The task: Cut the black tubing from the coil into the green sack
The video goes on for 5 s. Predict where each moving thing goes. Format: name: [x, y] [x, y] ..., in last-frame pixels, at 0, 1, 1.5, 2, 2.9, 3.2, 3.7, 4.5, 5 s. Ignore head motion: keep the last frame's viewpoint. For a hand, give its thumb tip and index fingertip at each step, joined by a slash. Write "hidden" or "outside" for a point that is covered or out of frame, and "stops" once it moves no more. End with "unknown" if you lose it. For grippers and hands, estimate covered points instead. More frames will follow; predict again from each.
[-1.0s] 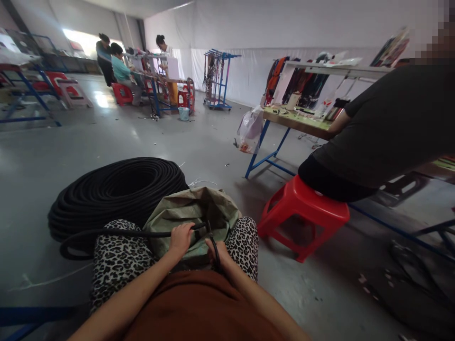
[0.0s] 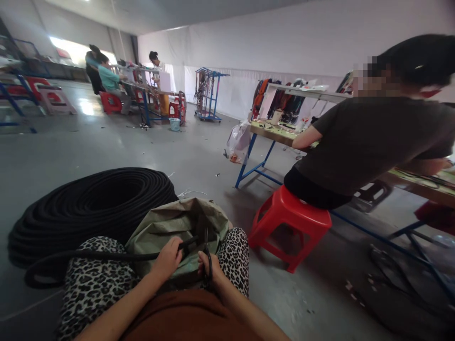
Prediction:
black scissors: [207, 250] [201, 257] stops
right hand: [198, 250]/[199, 260] [193, 259]/[195, 266] [193, 259]/[194, 267] [193, 257]/[194, 267] [193, 257]/[195, 271] [194, 259]/[196, 272] [194, 262]/[195, 270] [195, 256]/[196, 266] [192, 259]/[194, 267]

